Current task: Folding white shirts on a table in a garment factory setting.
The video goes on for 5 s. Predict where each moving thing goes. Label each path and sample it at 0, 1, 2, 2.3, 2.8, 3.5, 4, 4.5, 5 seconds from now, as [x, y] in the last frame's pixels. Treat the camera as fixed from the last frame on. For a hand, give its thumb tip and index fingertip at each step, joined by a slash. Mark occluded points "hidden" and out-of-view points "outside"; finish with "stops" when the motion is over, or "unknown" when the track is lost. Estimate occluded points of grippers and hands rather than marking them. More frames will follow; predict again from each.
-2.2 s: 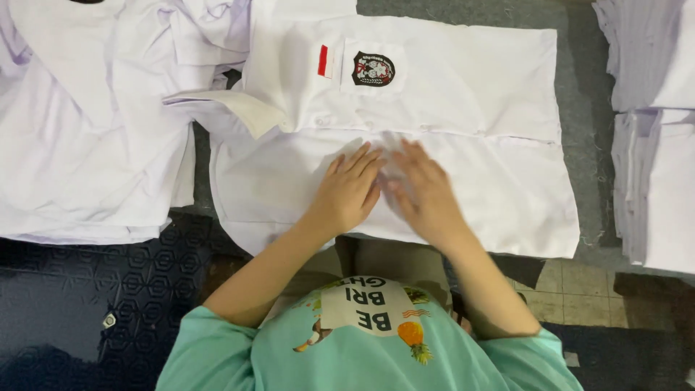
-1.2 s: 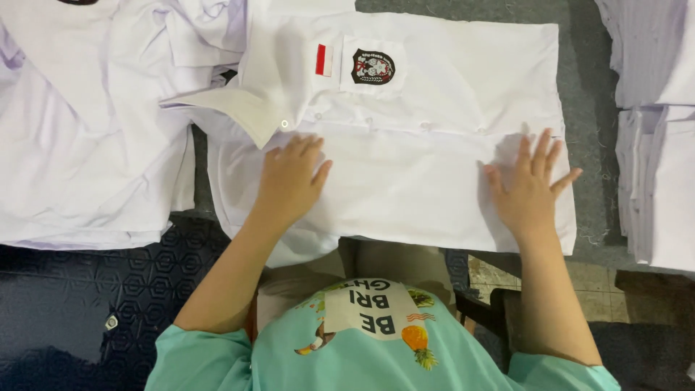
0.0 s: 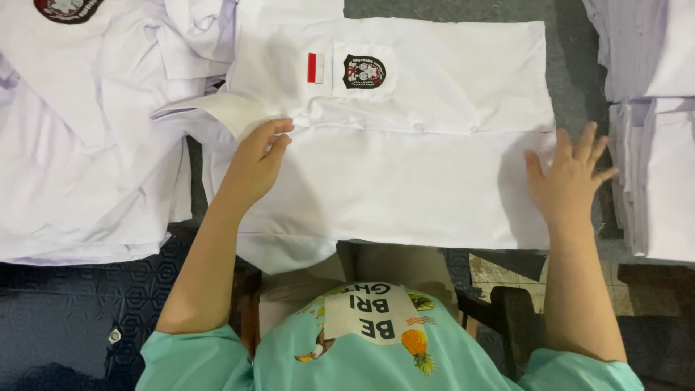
left hand: [281, 137]/[291, 124] [235, 107]/[226, 118] [225, 102]/[217, 92] [228, 95]/[223, 88] [229, 87]/[222, 87] [206, 89]/[219, 81] [254, 99]/[233, 90] [243, 87]/[233, 90] [244, 105]/[226, 109]
right hand: [527, 149]/[555, 129] [319, 105]/[314, 105] [293, 127]/[291, 127] [292, 128]/[292, 127] [297, 116]/[297, 114] [285, 86]/[282, 60] [258, 98]/[264, 93] [254, 98]/[249, 87] [261, 105]/[242, 98]

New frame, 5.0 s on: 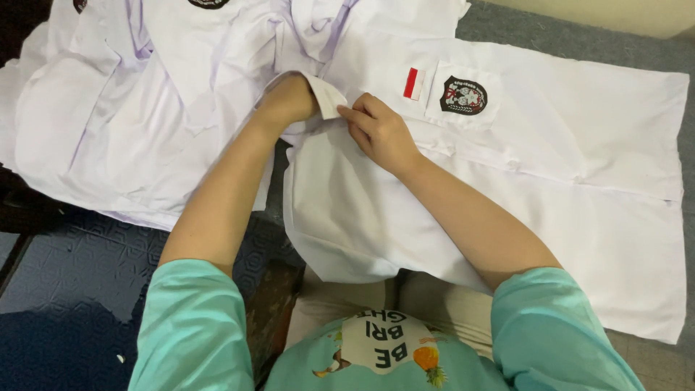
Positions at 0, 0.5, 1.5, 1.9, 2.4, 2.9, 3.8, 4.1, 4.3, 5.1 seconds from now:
left hand: [335, 113]/[317, 114] [310, 90]/[318, 92] [330, 95]/[291, 114] [310, 88]/[282, 111] [301, 87]/[278, 95] [350, 139]/[344, 109] [332, 128]/[311, 87] [324, 121]/[295, 84] [323, 122]/[295, 86] [357, 211]/[345, 168]
right hand: [354, 117]/[340, 107] [347, 120]/[334, 112] [339, 138]/[330, 125] [340, 143]/[329, 126] [339, 144]/[326, 128] [354, 122]/[352, 98] [351, 129]/[353, 96] [351, 129]/[354, 96] [352, 129]/[354, 96] [387, 228]/[382, 188]

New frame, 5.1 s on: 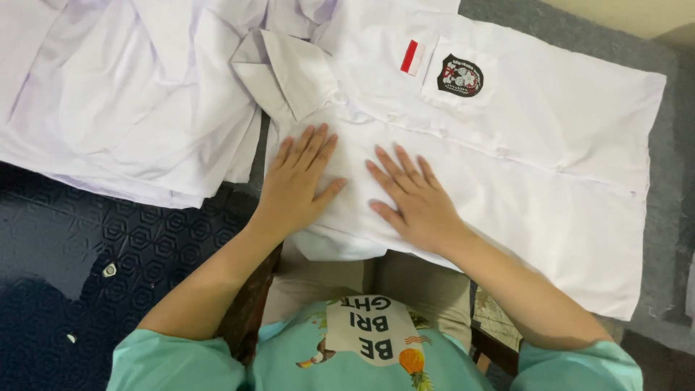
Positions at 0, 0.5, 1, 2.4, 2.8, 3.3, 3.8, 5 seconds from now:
white shirt with badge and flag patch: [451, 141] [451, 141] [450, 135] [434, 130] [429, 131] [437, 132] [441, 135] [419, 140]
left hand: [344, 184]/[334, 137] [287, 142]/[294, 133] [262, 123]/[254, 139] [544, 207]/[542, 189] [586, 173]/[601, 170] [623, 165]/[607, 173] [618, 187]/[621, 187] [591, 117]/[594, 111]
right hand: [376, 203]/[372, 161] [622, 244]/[647, 231] [627, 251]/[638, 263] [633, 191]/[645, 193] [630, 190]/[641, 196] [626, 190]/[636, 191] [657, 189]/[640, 189] [653, 78]/[646, 92]

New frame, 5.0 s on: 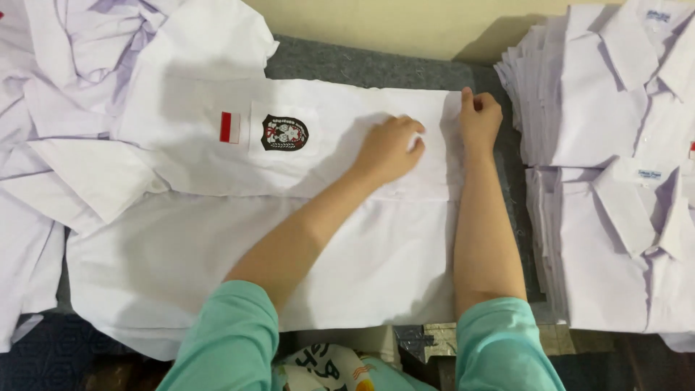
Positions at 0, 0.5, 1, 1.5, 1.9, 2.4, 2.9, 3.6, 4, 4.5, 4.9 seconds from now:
left hand: [417, 143]/[420, 136] [267, 82]/[269, 82] [265, 80]/[264, 79] [331, 121]/[324, 87] [330, 117]/[308, 88] [322, 117]/[299, 84] [355, 151]/[346, 117] [354, 151]/[346, 118] [350, 144]/[346, 114] [277, 84]/[245, 50] [281, 83]/[243, 54]
right hand: [465, 96]/[466, 107] [458, 98]/[456, 98] [462, 104]/[464, 102] [454, 104]/[467, 89] [413, 106]/[431, 94] [427, 108]/[455, 95] [373, 105]/[371, 88] [391, 73]/[387, 76] [377, 83]/[376, 84] [421, 70]/[427, 55] [374, 61]/[364, 41]

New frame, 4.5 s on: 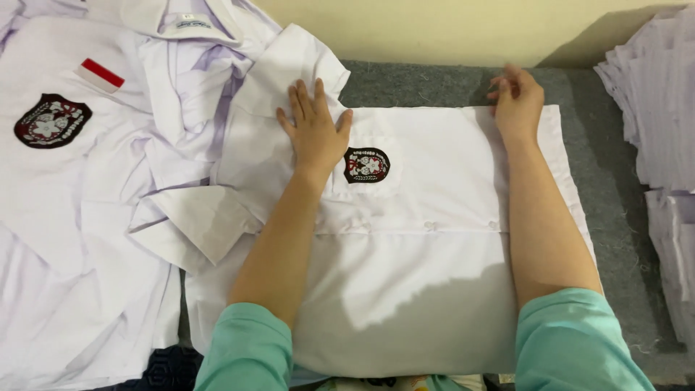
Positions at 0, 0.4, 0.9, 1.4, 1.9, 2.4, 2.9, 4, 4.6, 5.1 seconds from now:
left hand: [352, 111]/[320, 81] [355, 110]/[316, 83] [353, 110]/[320, 82] [355, 112]/[330, 81] [368, 117]/[344, 91] [352, 105]/[336, 88] [344, 103]/[330, 79] [285, 90]/[256, 74] [278, 100]/[255, 80] [282, 85]/[263, 68]
right hand: [506, 81]/[513, 64] [458, 81]/[447, 61] [350, 68]/[349, 69] [357, 57]/[363, 68] [350, 66]/[354, 71] [349, 66]/[347, 40] [347, 64]/[348, 40] [336, 80]/[336, 65] [288, 84]/[279, 66] [296, 105]/[304, 74]

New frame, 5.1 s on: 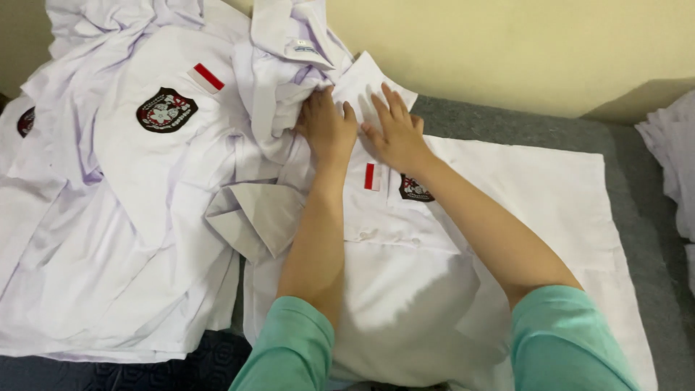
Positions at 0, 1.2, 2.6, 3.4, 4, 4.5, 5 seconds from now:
left hand: [346, 105]/[331, 89] [407, 207]/[389, 174] [372, 159]/[341, 137] [377, 182]/[357, 154] [345, 174]/[315, 146] [455, 305]/[456, 253] [369, 288]/[360, 250]
right hand: [363, 123]/[371, 98] [481, 201]/[484, 175] [594, 172]/[617, 165] [558, 195]/[564, 173] [584, 196]/[620, 186] [459, 260]/[477, 222] [533, 304]/[543, 272]

